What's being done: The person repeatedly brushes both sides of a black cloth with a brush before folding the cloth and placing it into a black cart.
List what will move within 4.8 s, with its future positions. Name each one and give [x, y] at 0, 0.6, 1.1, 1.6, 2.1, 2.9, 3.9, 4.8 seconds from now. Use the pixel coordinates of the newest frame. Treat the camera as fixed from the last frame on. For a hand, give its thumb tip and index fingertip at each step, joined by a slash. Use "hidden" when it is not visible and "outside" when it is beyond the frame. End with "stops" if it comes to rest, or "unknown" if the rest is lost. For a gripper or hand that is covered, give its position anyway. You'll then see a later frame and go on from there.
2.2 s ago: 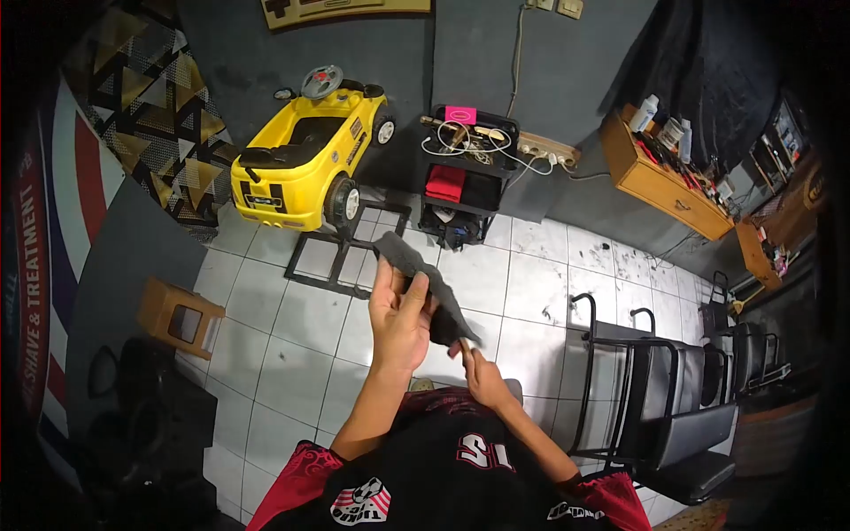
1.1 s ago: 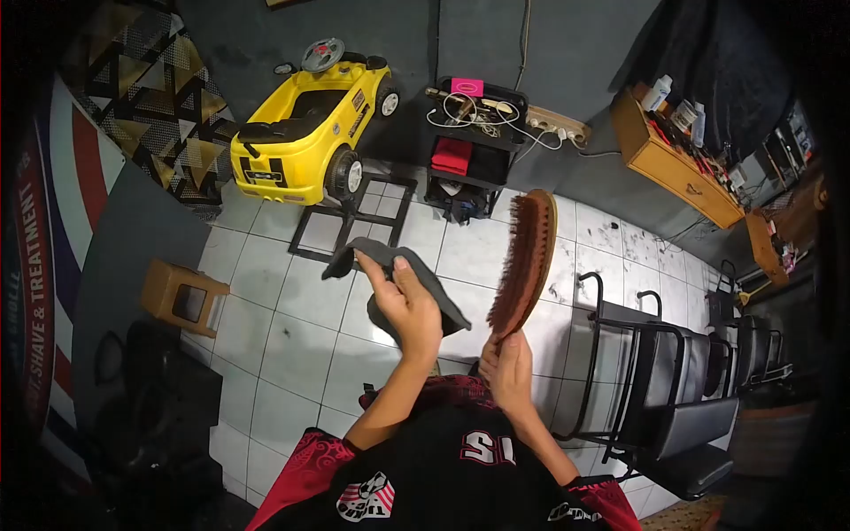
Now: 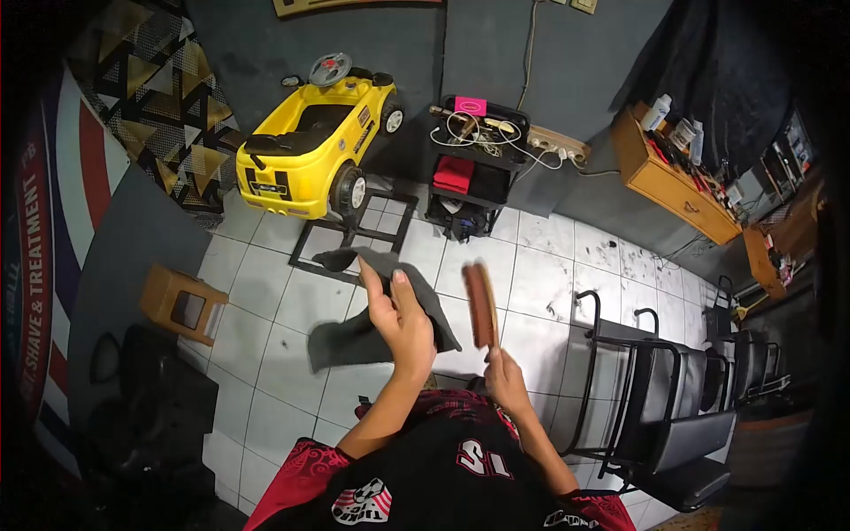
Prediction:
black cloth: [365, 325] [422, 320] [432, 316] [443, 313] [499, 353] [562, 332] [530, 352] [541, 349]
wooden brush with brown bristles: [481, 308] [481, 316] [465, 340] [446, 328] [481, 301] [517, 326] [558, 293] [498, 350]
left hand: [398, 275]/[365, 252] [414, 295]/[389, 262] [426, 321]/[411, 278] [444, 327]/[421, 287] [496, 337]/[474, 289] [544, 303]/[539, 293] [519, 327]/[511, 322] [521, 329]/[523, 317]
right hand: [493, 351]/[488, 369] [494, 359]/[495, 367] [480, 370]/[482, 374] [467, 368]/[469, 372] [508, 351]/[504, 351] [539, 354]/[536, 359] [582, 347]/[567, 357] [526, 370]/[516, 380]

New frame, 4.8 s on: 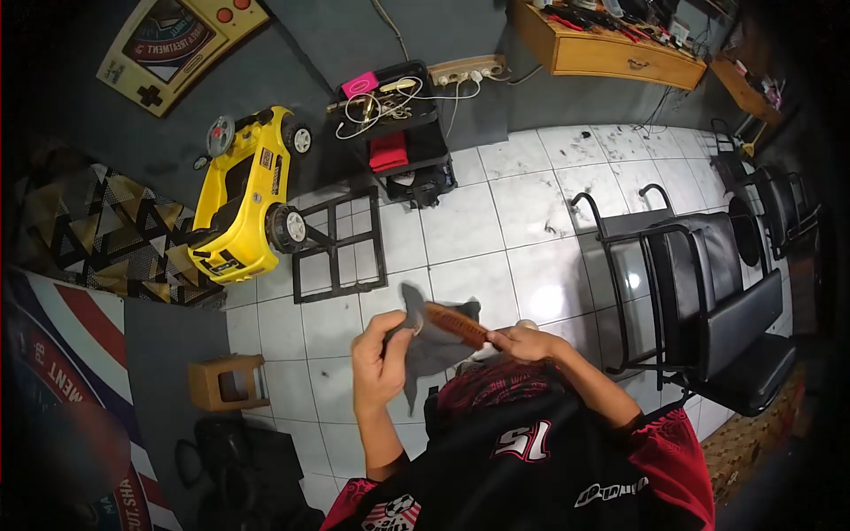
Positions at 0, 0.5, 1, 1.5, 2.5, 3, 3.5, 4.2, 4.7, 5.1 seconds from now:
black cloth: [436, 345] [406, 330] [379, 301] [412, 348] [453, 349] [485, 332] [472, 272] [468, 328] [463, 298] [487, 343]
wooden brush with brown bristles: [457, 325] [424, 298] [422, 259] [450, 264] [443, 287] [514, 267] [503, 311] [501, 320] [655, 434] [536, 278]
left hand: [399, 335]/[399, 321] [378, 305]/[384, 288] [385, 310]/[359, 283] [368, 326]/[348, 289] [434, 346]/[438, 338] [433, 330]/[439, 323] [445, 344]/[446, 341] [437, 365]/[454, 356] [407, 364]/[412, 338] [423, 342]/[439, 324]
right hand: [491, 338]/[494, 346] [476, 343]/[477, 339] [461, 319]/[464, 326] [482, 312]/[485, 332] [482, 342]/[486, 336] [557, 313]/[553, 302] [551, 346]/[547, 342] [552, 350]/[545, 341] [593, 338]/[579, 327] [556, 328]/[554, 328]

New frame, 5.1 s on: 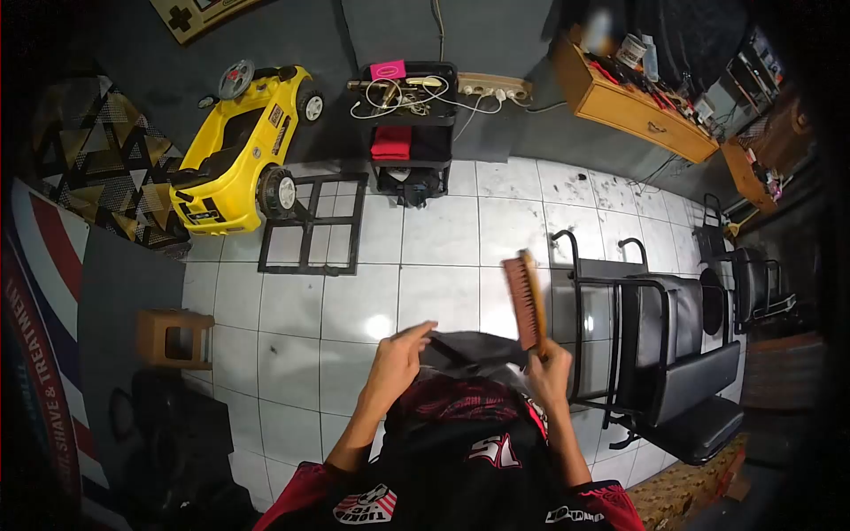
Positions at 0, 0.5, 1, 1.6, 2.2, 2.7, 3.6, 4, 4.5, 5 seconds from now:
black cloth: [471, 352] [469, 275] [504, 343] [476, 329] [508, 296] [535, 331] [572, 337] [561, 310] [569, 346] [546, 348]
wooden brush with brown bristles: [526, 300] [486, 323] [526, 291] [564, 302] [546, 282] [516, 304] [555, 292] [546, 291] [508, 328] [518, 328]
left hand: [412, 340]/[431, 325] [413, 352]/[433, 340] [493, 361]/[485, 361] [453, 294]/[467, 300] [498, 296]/[494, 284] [514, 325]/[512, 315] [560, 313]/[548, 301] [544, 313]/[530, 300] [541, 332]/[526, 318] [520, 344]/[514, 333]
right hand: [536, 351]/[534, 350] [525, 364]/[522, 358] [525, 343]/[531, 337] [566, 348]/[543, 345] [569, 323]/[557, 333] [539, 330]/[538, 337] [589, 331]/[578, 331] [567, 326]/[559, 332] [531, 345]/[532, 349] [553, 338]/[549, 344]

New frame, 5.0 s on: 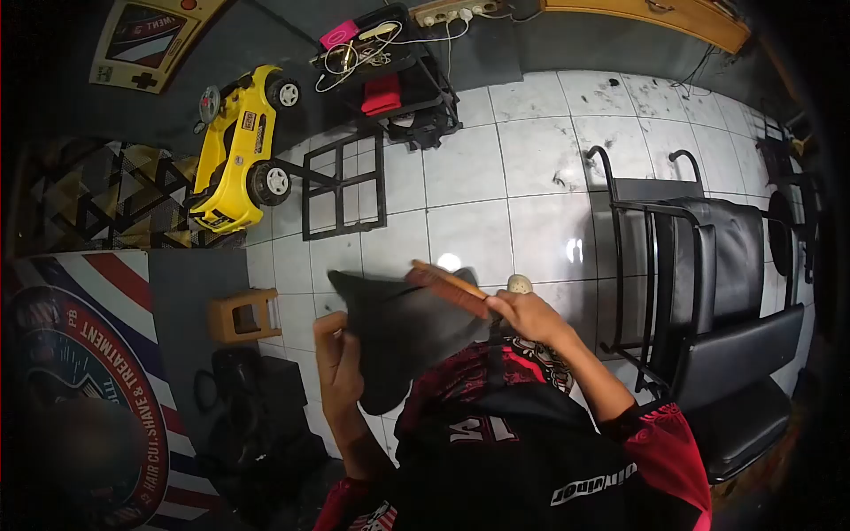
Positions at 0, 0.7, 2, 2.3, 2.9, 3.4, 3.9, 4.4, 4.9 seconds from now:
black cloth: [398, 332] [427, 334] [396, 312] [379, 307] [395, 282] [351, 311] [363, 314] [387, 309] [424, 337]
wooden brush with brown bristles: [449, 289] [470, 289] [468, 263] [408, 265] [373, 295] [432, 246] [466, 276] [450, 271] [399, 294]
left hand: [345, 330]/[344, 316] [387, 335]/[390, 325] [364, 301]/[323, 275] [372, 303]/[318, 276] [359, 304]/[306, 291] [359, 320]/[296, 297] [367, 337]/[302, 289] [385, 347]/[326, 291] [385, 320]/[367, 290]
right hand: [493, 302]/[501, 305] [498, 301]/[515, 305] [489, 299]/[497, 297] [450, 331]/[443, 308] [440, 341]/[438, 330] [472, 297]/[475, 302] [493, 303]/[501, 306] [484, 301]/[490, 300] [452, 339]/[454, 339]

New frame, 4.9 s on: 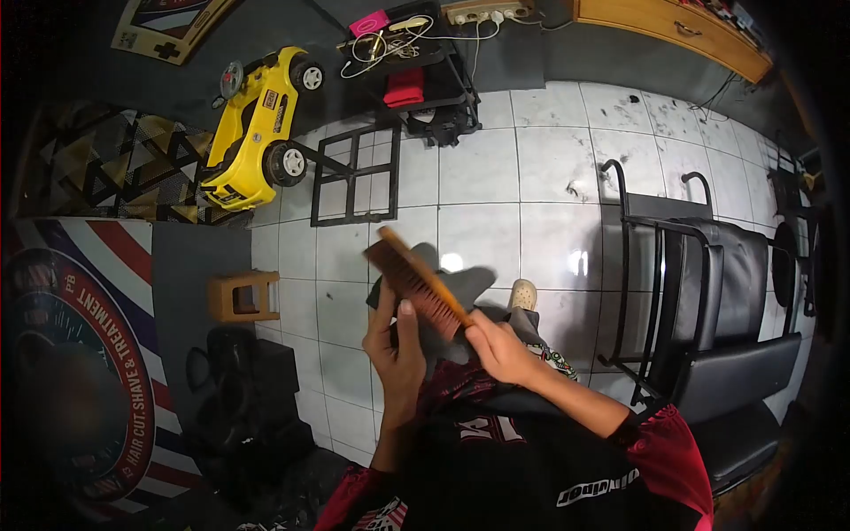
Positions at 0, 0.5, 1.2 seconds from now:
black cloth: [445, 325] [419, 320] [407, 333]
left hand: [406, 305]/[391, 273] [384, 305]/[385, 294] [357, 307]/[359, 296]
right hand: [468, 331]/[469, 332] [482, 320]/[483, 325] [482, 327]/[485, 323]

